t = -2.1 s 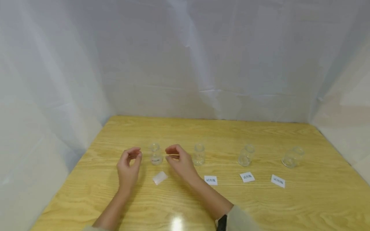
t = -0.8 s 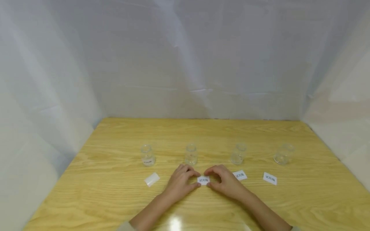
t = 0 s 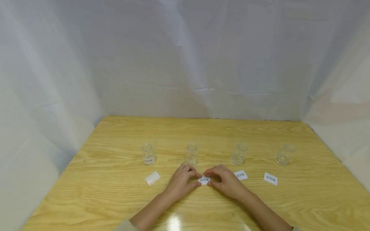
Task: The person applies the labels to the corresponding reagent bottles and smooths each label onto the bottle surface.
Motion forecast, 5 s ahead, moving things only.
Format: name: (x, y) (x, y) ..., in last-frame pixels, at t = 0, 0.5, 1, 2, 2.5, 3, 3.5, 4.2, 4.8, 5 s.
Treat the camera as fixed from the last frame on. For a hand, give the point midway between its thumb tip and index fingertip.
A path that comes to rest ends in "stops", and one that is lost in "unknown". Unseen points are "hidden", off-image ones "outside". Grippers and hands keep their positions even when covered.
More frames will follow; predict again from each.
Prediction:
left hand: (196, 179) (196, 178) (197, 174) (198, 176) (199, 176) (197, 175) (198, 175) (195, 174) stops
right hand: (201, 177) (200, 177) (201, 175) (203, 170) (202, 173) (198, 176) (198, 176) (202, 173) (204, 171) (204, 171)

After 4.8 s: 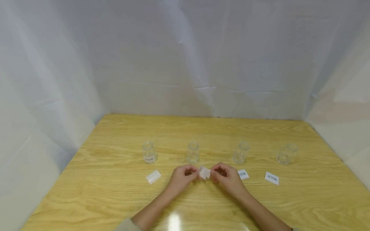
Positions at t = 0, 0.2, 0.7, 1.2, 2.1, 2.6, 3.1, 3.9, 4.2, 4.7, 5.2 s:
white printed label: (206, 173) (206, 173) (207, 172) (205, 171) (207, 169) (207, 169) (206, 170) (203, 170) (201, 168) (197, 165) (193, 161)
blank label backing paper: (202, 174) (201, 174) (200, 175) (196, 173) (194, 179) stops
left hand: (195, 171) (194, 171) (190, 172) (185, 171) (182, 175) (184, 170) (200, 174) (196, 169) (193, 167) (188, 163) (183, 159)
right hand: (205, 170) (205, 170) (206, 170) (206, 169) (208, 167) (208, 167) (206, 168) (203, 167) (201, 164) (198, 160) (193, 158)

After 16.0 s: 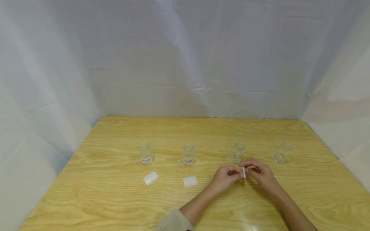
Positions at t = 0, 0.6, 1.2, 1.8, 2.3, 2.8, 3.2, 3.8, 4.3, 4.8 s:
white printed label: (244, 172) (243, 171) (241, 170) (240, 168) (242, 167) (245, 164) (249, 162) (248, 162) (247, 162) (246, 166)
blank label backing paper: hidden hidden hidden hidden (239, 169) (237, 167) (235, 166) (244, 183) stops
left hand: (237, 173) (236, 171) (234, 168) (232, 167) (230, 167) (226, 166) (225, 167) (230, 179) (229, 173) (237, 169)
right hand: (236, 166) (235, 165) (235, 166) (234, 167) (239, 163) (244, 161) (249, 159) (248, 159) (247, 160) (242, 163)

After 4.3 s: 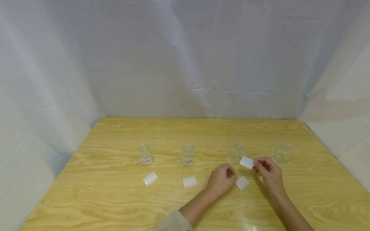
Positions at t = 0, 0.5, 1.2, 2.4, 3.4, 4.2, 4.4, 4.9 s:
white printed label: (247, 162) (245, 166) (241, 167) (240, 163) (239, 161) stops
left hand: (229, 173) (237, 168) (233, 167) (229, 160) (226, 153) stops
right hand: (247, 160) (241, 163) (238, 163) (239, 160) (238, 159) stops

